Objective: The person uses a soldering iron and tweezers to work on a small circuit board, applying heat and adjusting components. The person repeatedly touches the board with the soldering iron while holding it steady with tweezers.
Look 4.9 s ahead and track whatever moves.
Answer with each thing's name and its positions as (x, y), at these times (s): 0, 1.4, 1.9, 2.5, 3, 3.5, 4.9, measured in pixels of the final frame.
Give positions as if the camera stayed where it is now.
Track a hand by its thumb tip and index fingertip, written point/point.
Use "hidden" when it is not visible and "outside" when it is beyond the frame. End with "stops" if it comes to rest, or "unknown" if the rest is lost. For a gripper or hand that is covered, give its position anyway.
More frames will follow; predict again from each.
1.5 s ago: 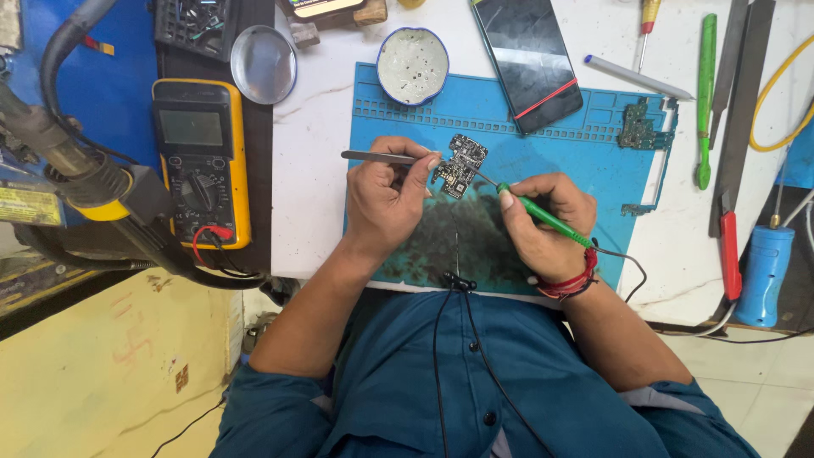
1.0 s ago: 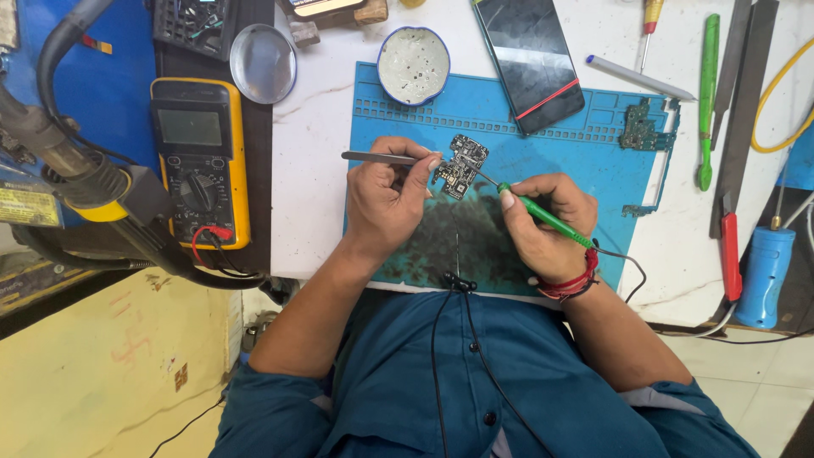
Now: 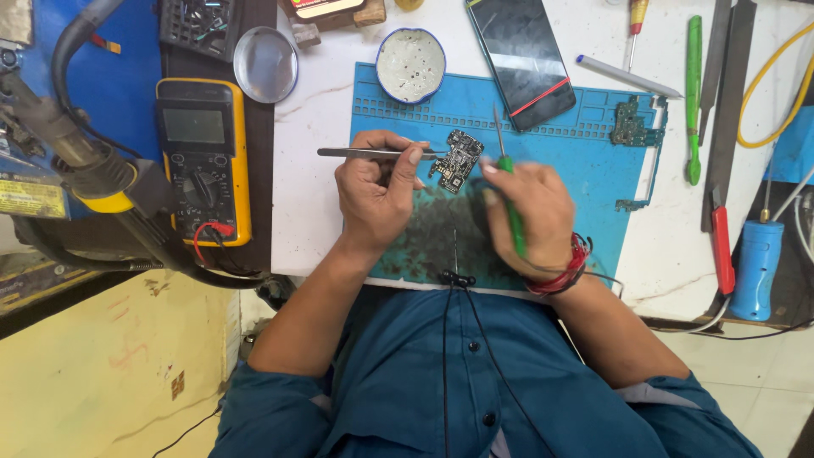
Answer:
green soldering iron: (511, 197) (512, 188) (534, 211) (529, 215) stops
left hand: (416, 149)/(406, 142) (420, 154)/(412, 148) (429, 160)/(419, 158) stops
right hand: (495, 193)/(487, 167) (489, 203)/(516, 164) (506, 196)/(514, 192) (501, 198)/(511, 197) stops

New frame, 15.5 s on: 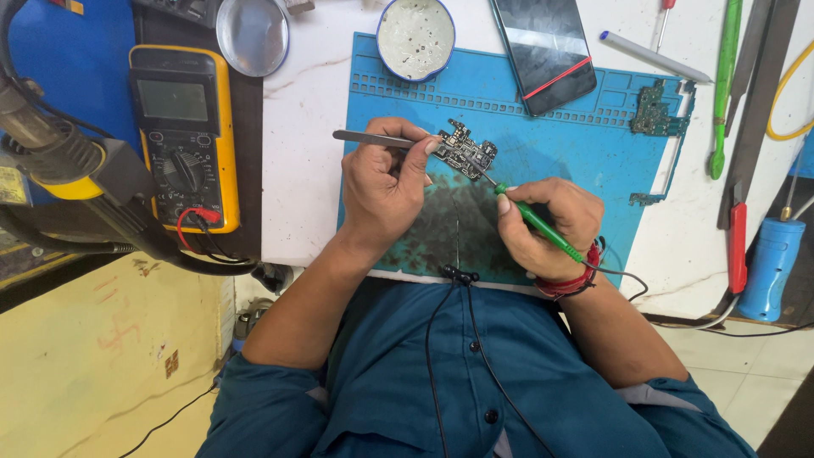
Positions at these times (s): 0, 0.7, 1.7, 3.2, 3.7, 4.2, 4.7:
green soldering iron: (532, 218) (532, 216) (541, 213) (543, 211) (544, 211) (543, 211) (555, 205)
right hand: (507, 196)/(514, 195) (507, 196)/(513, 195) (517, 190)/(526, 188) (515, 186)/(521, 187) (515, 186)/(521, 187) (514, 186)/(520, 187) (527, 185)/(528, 170)

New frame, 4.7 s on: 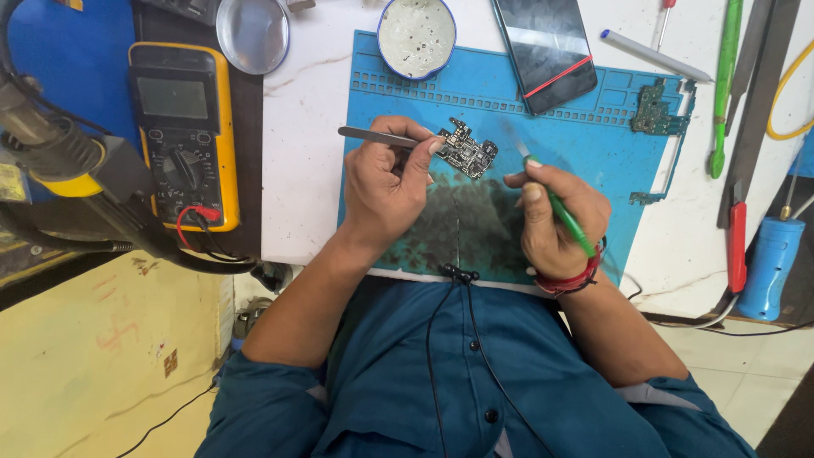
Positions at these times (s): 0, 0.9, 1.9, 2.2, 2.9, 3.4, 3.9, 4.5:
green soldering iron: (555, 202) (530, 205) (539, 198) stops
right hand: (527, 182)/(528, 167) (507, 194)/(508, 163) (520, 184)/(525, 169) (514, 185)/(523, 183) stops

